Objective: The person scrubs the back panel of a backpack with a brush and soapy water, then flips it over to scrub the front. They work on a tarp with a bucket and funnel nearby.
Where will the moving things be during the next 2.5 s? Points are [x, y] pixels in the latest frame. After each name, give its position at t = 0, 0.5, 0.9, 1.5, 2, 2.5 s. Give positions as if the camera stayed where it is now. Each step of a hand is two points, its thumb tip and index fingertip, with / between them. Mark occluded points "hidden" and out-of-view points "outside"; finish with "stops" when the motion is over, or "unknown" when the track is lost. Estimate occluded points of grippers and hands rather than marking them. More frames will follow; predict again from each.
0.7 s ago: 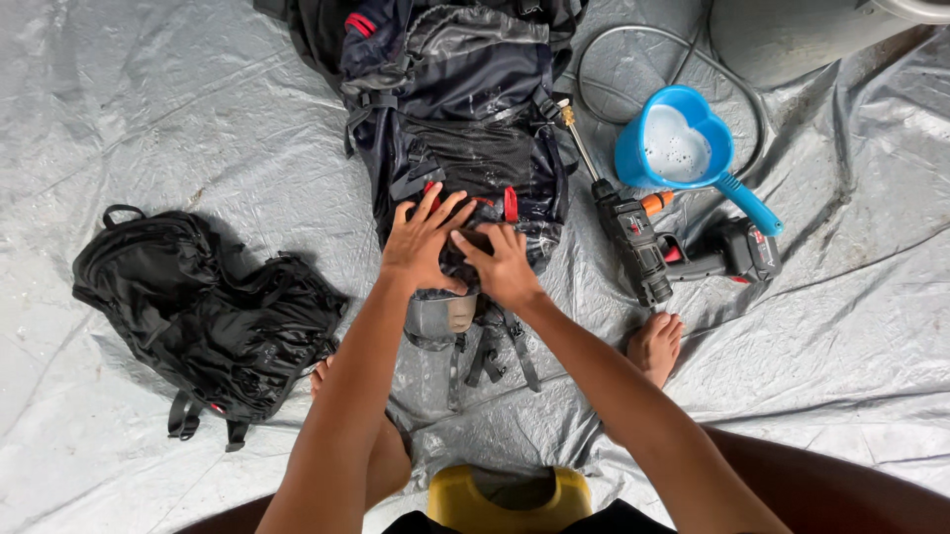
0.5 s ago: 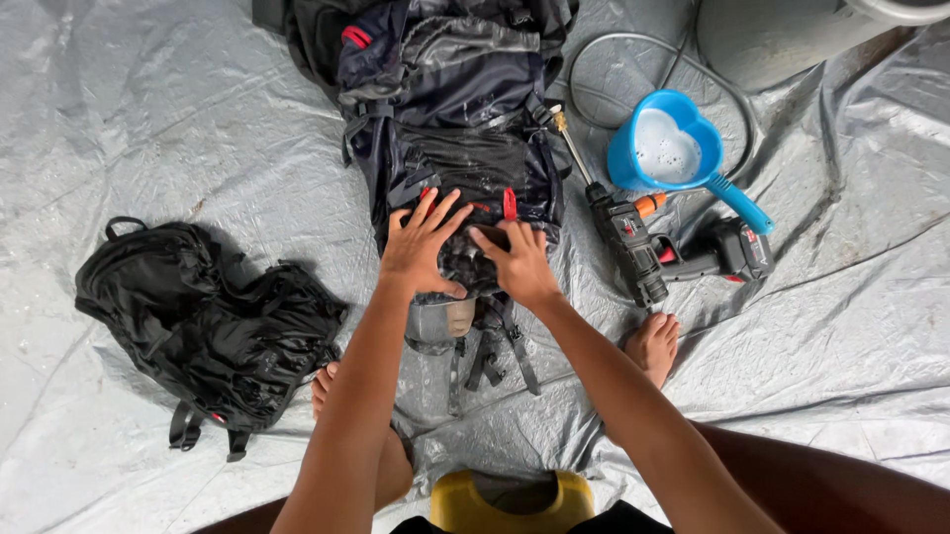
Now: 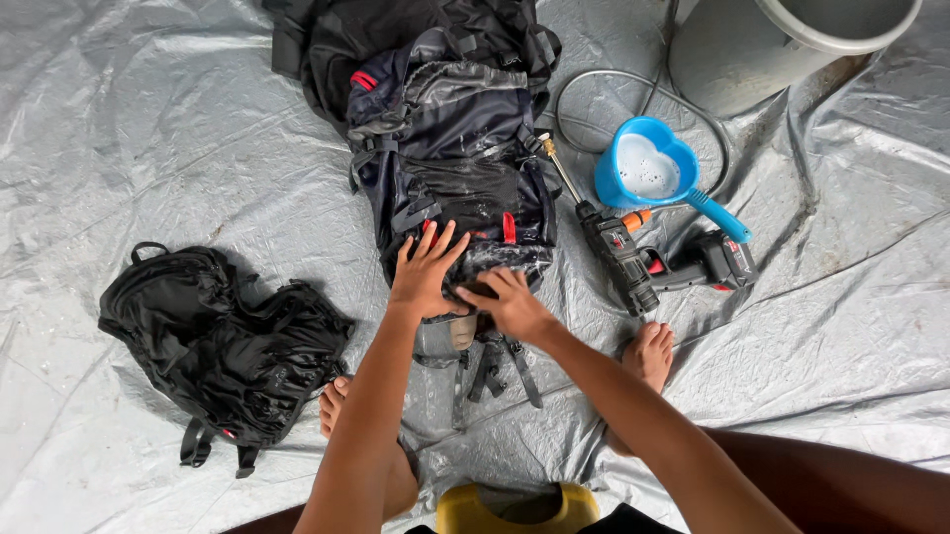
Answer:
small dark scrub brush: [484, 289] [482, 270] [472, 271] [466, 276] [488, 261] [508, 259]
right hand: [475, 301]/[458, 294] [473, 281]/[460, 272] [456, 286]/[447, 276] [453, 289]/[444, 282] [476, 274]/[464, 256] [496, 272]/[487, 255]

